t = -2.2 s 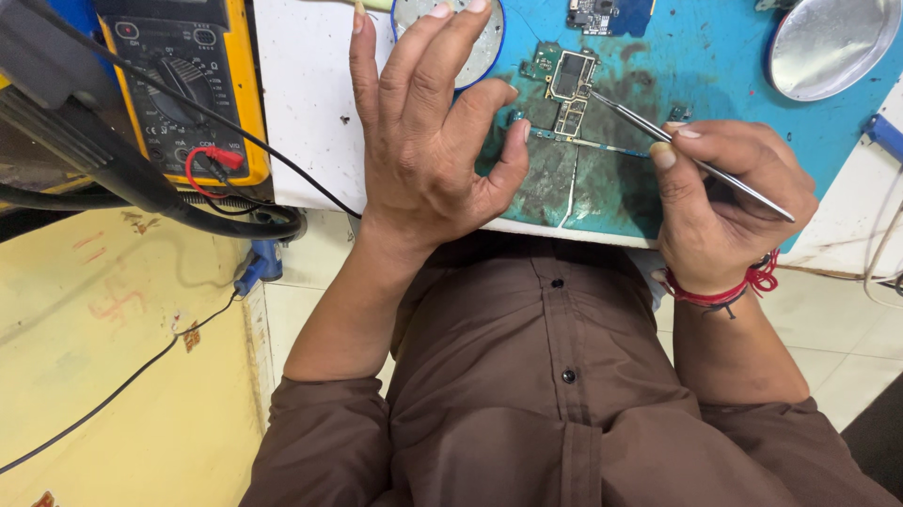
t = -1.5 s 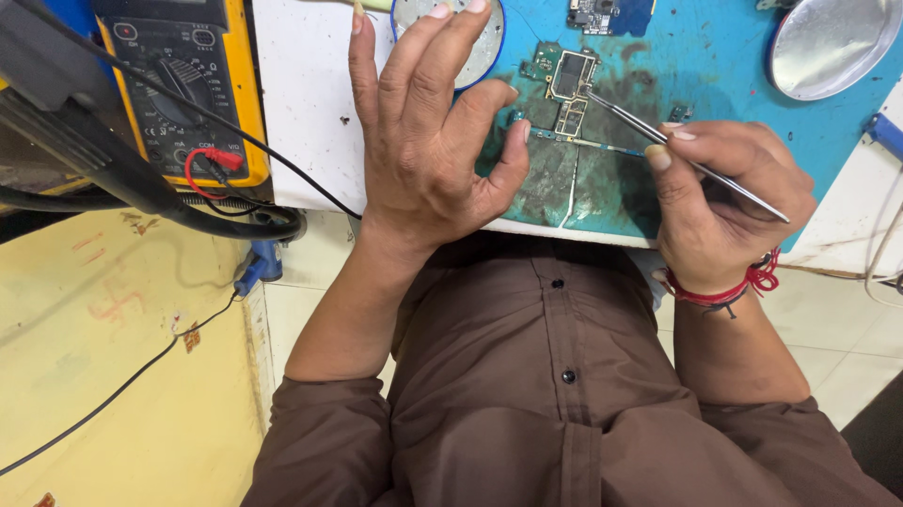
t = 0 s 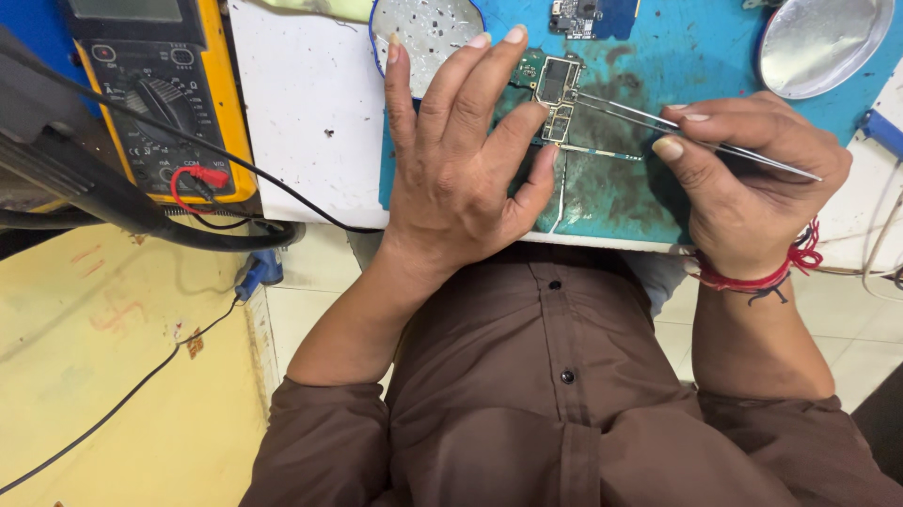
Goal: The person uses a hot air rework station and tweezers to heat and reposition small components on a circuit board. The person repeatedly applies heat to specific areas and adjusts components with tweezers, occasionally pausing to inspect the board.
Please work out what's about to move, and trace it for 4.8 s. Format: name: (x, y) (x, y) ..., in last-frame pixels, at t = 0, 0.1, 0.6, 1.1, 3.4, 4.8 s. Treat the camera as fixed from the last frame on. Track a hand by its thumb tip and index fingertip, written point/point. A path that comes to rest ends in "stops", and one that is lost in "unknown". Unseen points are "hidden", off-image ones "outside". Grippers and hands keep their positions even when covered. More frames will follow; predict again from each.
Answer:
metal tweezers: (698, 138) (699, 138) (700, 138) (701, 138) (701, 136) (745, 134)
black and yellow hot air gun: (59, 169) (59, 169) (59, 169) (59, 169) (59, 169) (27, 190)
right hand: (658, 138)/(687, 131) (656, 138)/(686, 131) (661, 142)/(684, 130) (662, 142)/(685, 130) (658, 134)/(686, 125) (725, 130)/(765, 118)

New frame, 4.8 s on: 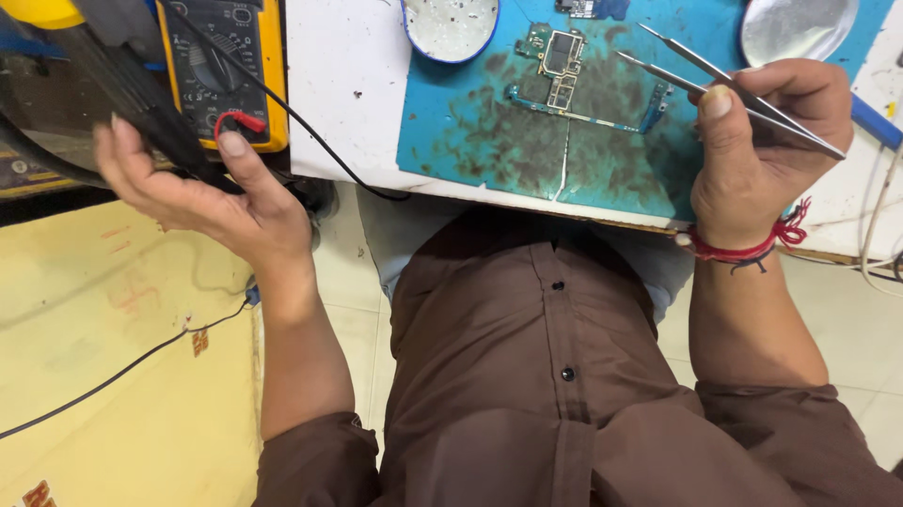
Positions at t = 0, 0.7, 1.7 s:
metal tweezers: (736, 97) (596, 233) (350, 260)
black and yellow hot air gun: (113, 73) (22, 102) (415, 206)
left hand: (225, 135)/(114, 121) (99, 146)/(36, 118) (368, 290)/(339, 229)
right hand: (717, 92)/(754, 84) (566, 246)/(566, 235) (432, 297)/(398, 303)

